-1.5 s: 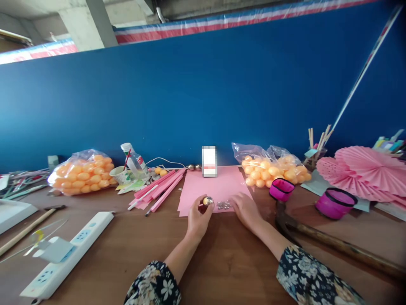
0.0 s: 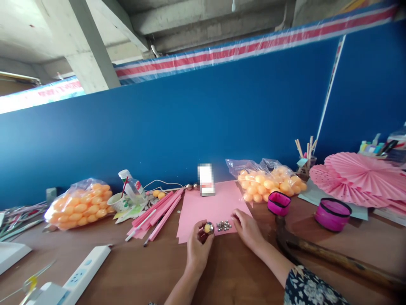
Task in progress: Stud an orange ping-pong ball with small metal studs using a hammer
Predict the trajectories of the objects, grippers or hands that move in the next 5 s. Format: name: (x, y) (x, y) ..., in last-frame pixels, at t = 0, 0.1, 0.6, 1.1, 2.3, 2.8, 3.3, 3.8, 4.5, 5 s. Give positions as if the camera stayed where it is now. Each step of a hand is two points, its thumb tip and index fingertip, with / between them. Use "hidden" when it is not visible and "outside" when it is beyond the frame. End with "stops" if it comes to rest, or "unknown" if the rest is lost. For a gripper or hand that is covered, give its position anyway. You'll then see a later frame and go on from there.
metal-studded orange ping-pong ball: (209, 228) (209, 228) (209, 228) (211, 229) (210, 227) (209, 227) (208, 226) (211, 210) (223, 214) (222, 215)
left hand: (213, 232)/(208, 222) (213, 232)/(207, 221) (213, 233)/(207, 221) (214, 234)/(208, 221) (214, 232)/(208, 221) (213, 231)/(207, 219) (213, 232)/(206, 219) (214, 212)/(207, 203) (222, 216)/(220, 207) (224, 217)/(220, 209)
right hand: (235, 217)/(232, 219) (235, 217)/(232, 219) (234, 216)/(233, 221) (233, 218)/(232, 221) (233, 218)/(231, 221) (233, 219)/(231, 220) (234, 219)/(231, 220) (230, 211)/(228, 212) (232, 212)/(229, 213) (230, 214)/(228, 216)

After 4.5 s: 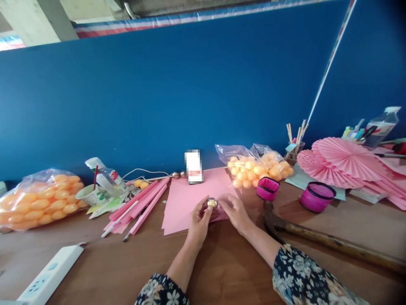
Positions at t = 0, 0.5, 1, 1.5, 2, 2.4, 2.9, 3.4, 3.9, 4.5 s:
metal-studded orange ping-pong ball: (212, 203) (210, 205) (211, 205) (209, 205) (210, 205) (209, 204) (205, 204) (204, 205) (202, 203) (211, 206)
claw hammer with wooden handle: (317, 238) (317, 238) (317, 238) (317, 238) (317, 238) (317, 238) (317, 238) (317, 238) (320, 247) (278, 282)
left hand: (211, 206)/(208, 196) (212, 207)/(209, 198) (210, 206)/(208, 199) (208, 206)/(206, 198) (211, 206)/(208, 198) (209, 206)/(207, 199) (204, 203)/(202, 196) (202, 202)/(202, 198) (206, 205)/(201, 196) (217, 213)/(210, 197)
right hand: (221, 201)/(218, 201) (219, 204)/(217, 205) (219, 203)/(218, 206) (223, 204)/(222, 206) (219, 205)/(216, 206) (224, 204)/(221, 205) (226, 206)/(223, 207) (276, 221)/(275, 214) (293, 234)/(291, 225) (255, 226)/(253, 233)

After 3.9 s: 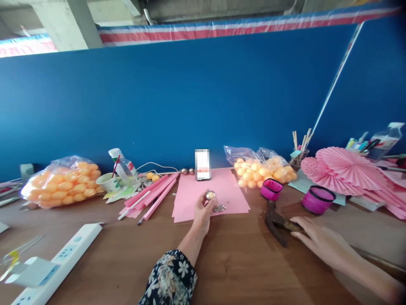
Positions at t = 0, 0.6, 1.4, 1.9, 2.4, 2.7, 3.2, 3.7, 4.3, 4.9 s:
metal-studded orange ping-pong ball: (211, 196) (220, 199) (221, 201) (222, 204) (221, 203) (219, 201) stops
claw hammer with wooden handle: (317, 239) (281, 243) (274, 242) (273, 242) (273, 242) (271, 243) (271, 241) (278, 234) (291, 245) (289, 251)
left hand: (215, 198)/(210, 190) (225, 205)/(219, 191) (226, 207)/(221, 192) (227, 209)/(223, 194) (227, 208)/(224, 198) (225, 206)/(223, 198) (227, 205)/(225, 199) (223, 203)/(221, 196) (223, 203)/(220, 195) (222, 201)/(218, 194)
right hand: (294, 230)/(292, 223) (261, 214)/(259, 221) (247, 211)/(249, 218) (245, 210)/(250, 219) (243, 212)/(248, 222) (242, 212)/(247, 222) (245, 210)/(247, 218) (251, 202)/(250, 210) (257, 201)/(254, 209) (265, 215)/(264, 227)

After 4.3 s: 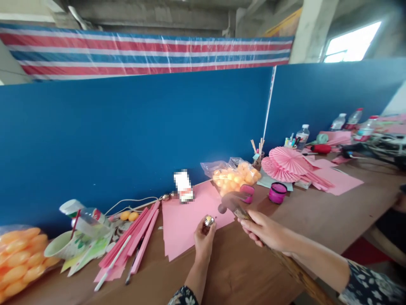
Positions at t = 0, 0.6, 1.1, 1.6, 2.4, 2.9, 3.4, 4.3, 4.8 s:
claw hammer with wooden handle: (271, 247) (272, 249) (261, 226) (251, 214) (248, 228) (252, 233) (255, 238) stops
right hand: (242, 219)/(241, 224) (249, 227)/(251, 236) (244, 218)/(242, 223) (241, 214)/(240, 219) (231, 218)/(233, 222) (232, 221)/(234, 224) stops

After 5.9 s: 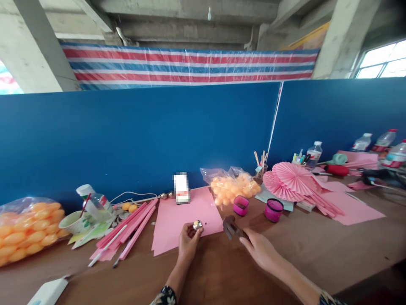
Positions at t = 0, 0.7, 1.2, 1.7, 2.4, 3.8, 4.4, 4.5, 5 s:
metal-studded orange ping-pong ball: (198, 225) (198, 226) (196, 225) (180, 222) (183, 222) (186, 216) (190, 213) (193, 209) (190, 215)
claw hammer with wooden handle: (257, 248) (275, 250) (271, 240) stops
left hand: (201, 228)/(196, 225) (201, 229)/(196, 225) (199, 227)/(194, 221) (185, 223)/(180, 218) (188, 224)/(183, 219) (190, 219)/(185, 214) (193, 214)/(189, 210) (196, 213)/(191, 206) (194, 219)/(189, 211)
right hand: (244, 236)/(242, 236) (255, 239)/(250, 231) (257, 234)/(251, 224) (211, 227)/(207, 225) (205, 225)/(203, 227) stops

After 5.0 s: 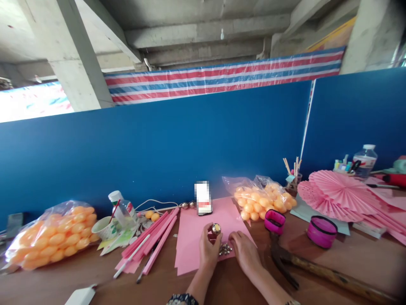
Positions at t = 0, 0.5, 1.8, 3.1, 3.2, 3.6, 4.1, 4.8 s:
left hand: (220, 234)/(214, 224) (218, 232)/(212, 224) (211, 228)/(210, 222) (213, 230)/(210, 221) stops
right hand: (234, 240)/(230, 242) (230, 224)/(226, 225) (227, 227)/(224, 225) (224, 227)/(221, 228) stops

